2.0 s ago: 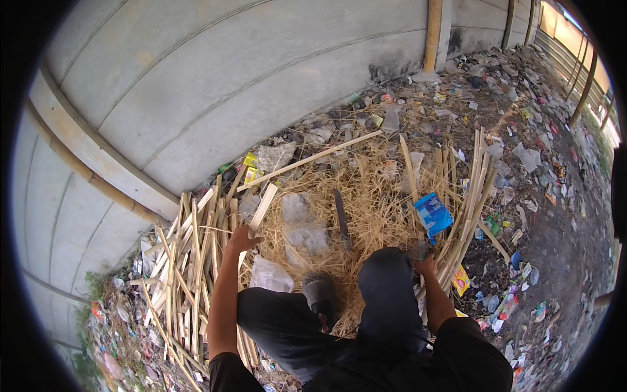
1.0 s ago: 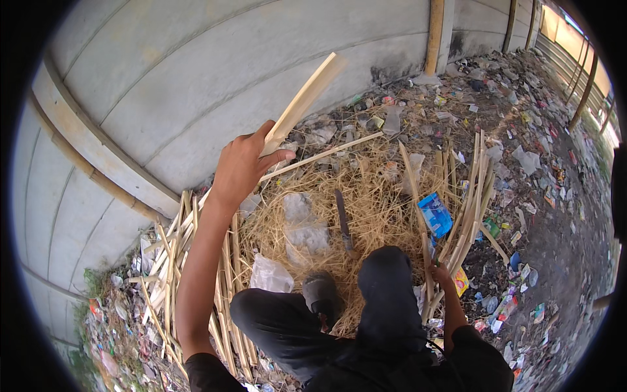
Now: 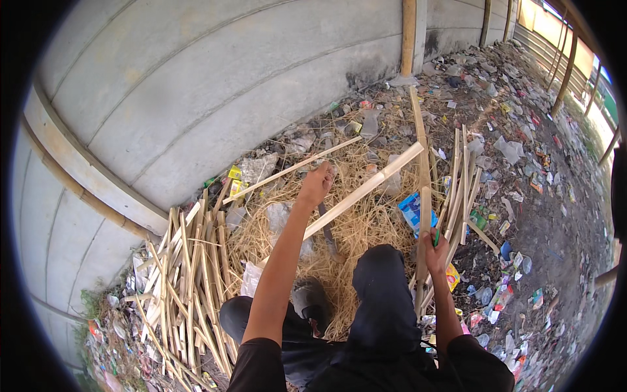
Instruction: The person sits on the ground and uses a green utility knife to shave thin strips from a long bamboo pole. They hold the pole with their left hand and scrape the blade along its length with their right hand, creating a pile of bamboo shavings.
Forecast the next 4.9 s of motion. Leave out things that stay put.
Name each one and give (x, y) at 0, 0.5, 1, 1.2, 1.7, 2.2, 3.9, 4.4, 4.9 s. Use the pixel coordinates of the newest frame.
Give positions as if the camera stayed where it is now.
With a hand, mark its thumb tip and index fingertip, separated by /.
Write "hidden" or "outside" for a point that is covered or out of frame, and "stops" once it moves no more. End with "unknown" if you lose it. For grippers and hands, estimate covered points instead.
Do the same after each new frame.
green utility knife: (436, 236) (458, 208) (359, 214) (354, 203) (336, 162) (344, 166) (395, 139) (395, 137) (387, 137)
long wide bamboo slat: (425, 186) (443, 152) (302, 158) (268, 169) (290, 160) (321, 141) (367, 157) (367, 154) (353, 155)
left hand: (330, 183)/(330, 168) (337, 201)/(332, 186) (330, 211)/(333, 194) (303, 214)/(302, 201) (328, 235)/(324, 220) (336, 234)/(331, 220) unknown
right hand: (426, 234)/(426, 236) (441, 203)/(439, 203) (333, 220)/(338, 209) (334, 211)/(334, 198) (313, 177)/(314, 161) (321, 176)/(324, 174) (382, 124)/(374, 123) (382, 123)/(373, 122) (369, 120)/(360, 121)

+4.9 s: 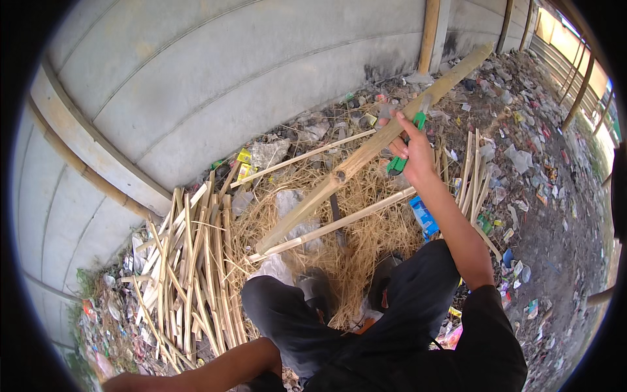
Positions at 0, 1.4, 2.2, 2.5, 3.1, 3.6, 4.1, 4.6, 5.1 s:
green utility knife: (413, 132) (380, 201) (363, 248) (375, 225) (392, 192) (390, 204) (361, 259) (369, 248) (413, 197)
long wide bamboo slat: (372, 147) (355, 157) (380, 152) (380, 148) (377, 161) (363, 180) (383, 162) (386, 161) (375, 177)
right hand: (397, 113)/(387, 113) (375, 215)/(379, 202) (362, 261)/(365, 240) (370, 239)/(374, 222) (390, 194)/(394, 182) (389, 212)/(390, 202) (360, 270)/(366, 254) (368, 259)/(374, 242) (407, 207)/(412, 197)

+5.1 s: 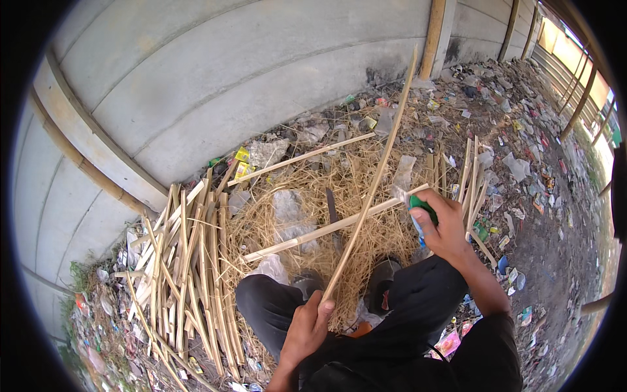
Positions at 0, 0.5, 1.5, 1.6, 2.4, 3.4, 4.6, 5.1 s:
green utility knife: (414, 202) (360, 268) (368, 272) (366, 273) (393, 232) (355, 275) (381, 222) (431, 158)
long wide bamboo slat: (376, 181) (390, 167) (393, 166) (393, 166) (398, 182) (390, 173) (377, 177) (390, 200)
left hand: (332, 300)/(328, 306) (347, 287)/(347, 289) (352, 293)/(328, 287) (356, 294)/(327, 285) (354, 304)/(325, 295) (347, 294)/(335, 292) (334, 303)/(321, 300) (322, 317)/(316, 316)
right hand: (409, 212)/(413, 202) (358, 280)/(366, 261) (366, 282)/(375, 267) (363, 284)/(372, 268) (389, 241)/(397, 228) (354, 286)/(363, 272) (380, 228)/(388, 214) (427, 163)/(431, 160)

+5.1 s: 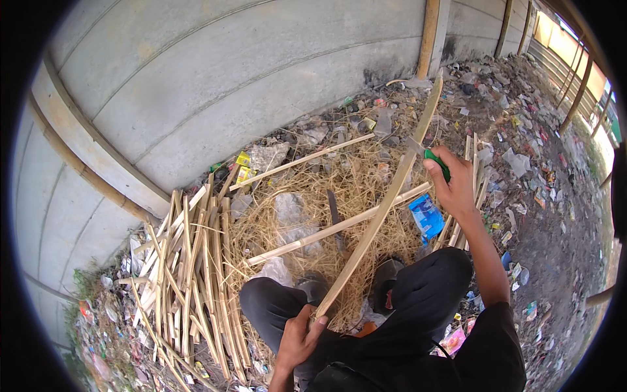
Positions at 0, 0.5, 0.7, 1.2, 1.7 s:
green utility knife: (429, 156) (370, 257) (363, 266) (378, 250) (391, 229)
long wide bamboo slat: (390, 199) (376, 179) (379, 175) (392, 171) (393, 170)
left hand: (326, 317)/(321, 316) (327, 299)/(343, 309) (339, 296)/(341, 294) (351, 295)/(331, 289) (348, 302)/(326, 295)
right hand: (425, 161)/(429, 158) (370, 268)/(376, 252) (362, 278)/(370, 260) (373, 259)/(383, 244) (387, 239)/(394, 225)

